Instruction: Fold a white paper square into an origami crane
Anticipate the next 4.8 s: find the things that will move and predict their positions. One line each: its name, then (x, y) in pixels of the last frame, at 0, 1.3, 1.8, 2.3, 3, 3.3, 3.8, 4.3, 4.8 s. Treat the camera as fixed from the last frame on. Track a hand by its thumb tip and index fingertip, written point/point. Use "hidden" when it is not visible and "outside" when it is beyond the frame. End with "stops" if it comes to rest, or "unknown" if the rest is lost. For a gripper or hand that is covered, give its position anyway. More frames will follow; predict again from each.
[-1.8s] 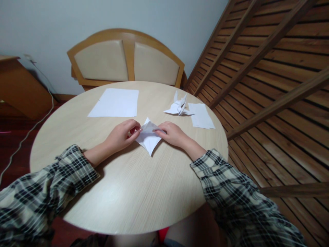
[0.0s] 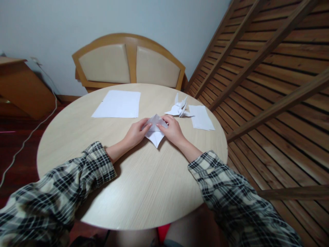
left hand: (151, 125)/(153, 123) (153, 127)/(154, 125) (153, 128)/(155, 124) (153, 126)/(154, 123) (149, 119)/(154, 120) (147, 122)/(151, 128) (151, 127)/(155, 129) (153, 128)/(157, 129) (147, 126)/(148, 133)
right hand: (157, 125)/(157, 123) (159, 117)/(157, 117) (160, 115)/(158, 117) (158, 126)/(158, 124) (158, 125)/(159, 124) (160, 125)/(160, 122) (159, 121)/(160, 124) (161, 118)/(161, 123) (161, 118)/(163, 126)

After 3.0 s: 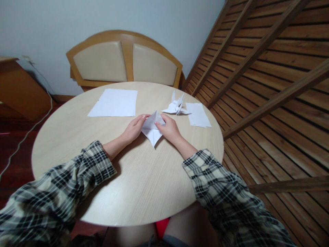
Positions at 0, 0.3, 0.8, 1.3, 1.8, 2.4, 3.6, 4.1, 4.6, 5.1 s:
partly folded white origami paper: (153, 129) (153, 129) (156, 132) (157, 133) (155, 131) (157, 135) (157, 135) stops
left hand: (146, 117)/(151, 118) (144, 120)/(148, 126) (148, 125)/(152, 127) (150, 126)/(154, 127) (144, 124)/(145, 131) (150, 130)/(150, 133) (154, 131)/(148, 133) (154, 132)/(149, 132) (151, 136)/(146, 135) (147, 133)/(145, 133)
right hand: (155, 122)/(156, 121) (157, 123)/(157, 120) (156, 119)/(157, 121) (158, 116)/(158, 121) (157, 115)/(160, 123) (157, 116)/(159, 123) (157, 116)/(156, 120) (154, 127)/(155, 126) (155, 130)/(154, 127) (155, 132)/(156, 130)

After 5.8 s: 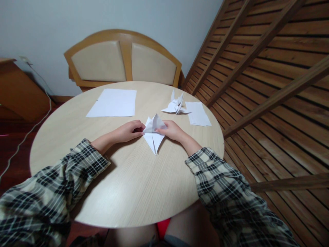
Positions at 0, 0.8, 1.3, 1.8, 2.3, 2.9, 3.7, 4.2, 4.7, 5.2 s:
left hand: (144, 134)/(144, 133) (141, 133)/(143, 133) (141, 134)/(143, 134) (149, 130)/(145, 132) stops
right hand: (155, 131)/(157, 130) (155, 131)/(157, 131) (155, 131)/(156, 131) (154, 131)/(155, 131) (152, 131)/(152, 130) (147, 127)/(151, 128) (148, 125)/(150, 126) (149, 118)/(151, 122) (151, 116)/(154, 124) (153, 115)/(152, 119)

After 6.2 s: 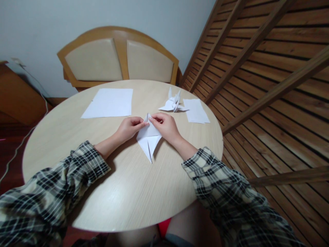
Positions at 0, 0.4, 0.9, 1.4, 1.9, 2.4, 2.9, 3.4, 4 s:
left hand: (149, 124)/(142, 129) (149, 124)/(142, 129) (149, 124)/(142, 129) (147, 119)/(144, 127) (148, 120)/(145, 127) (149, 120)/(149, 125) stops

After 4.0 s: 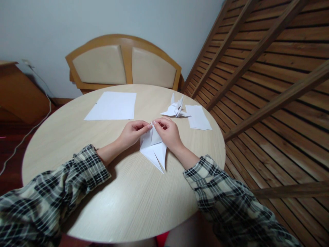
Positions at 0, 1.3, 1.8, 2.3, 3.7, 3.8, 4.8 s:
right hand: (153, 122)/(151, 125) (154, 121)/(156, 128) (155, 118)/(158, 126) (156, 118)/(159, 124) (157, 120)/(156, 125) (157, 120)/(156, 125) (155, 123)/(158, 129)

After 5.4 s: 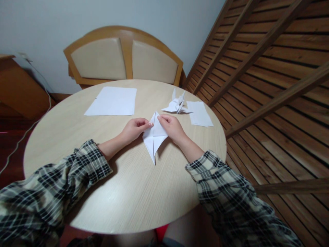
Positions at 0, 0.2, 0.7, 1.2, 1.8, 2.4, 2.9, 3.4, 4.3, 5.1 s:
left hand: (155, 125)/(149, 129) (153, 124)/(149, 128) (153, 125)/(150, 129) (153, 126)/(152, 130) (153, 125)/(154, 127) (153, 126)/(153, 128) (153, 126)/(153, 129) (154, 127)/(153, 130) (152, 124)/(152, 128) (150, 133)/(149, 134)
right hand: (156, 117)/(158, 124) (155, 118)/(154, 122) (152, 122)/(152, 123) (151, 121)/(155, 126) (153, 119)/(158, 125) (154, 117)/(154, 122) (156, 116)/(158, 122) (159, 114)/(158, 119) (151, 117)/(156, 125) (157, 116)/(161, 121)

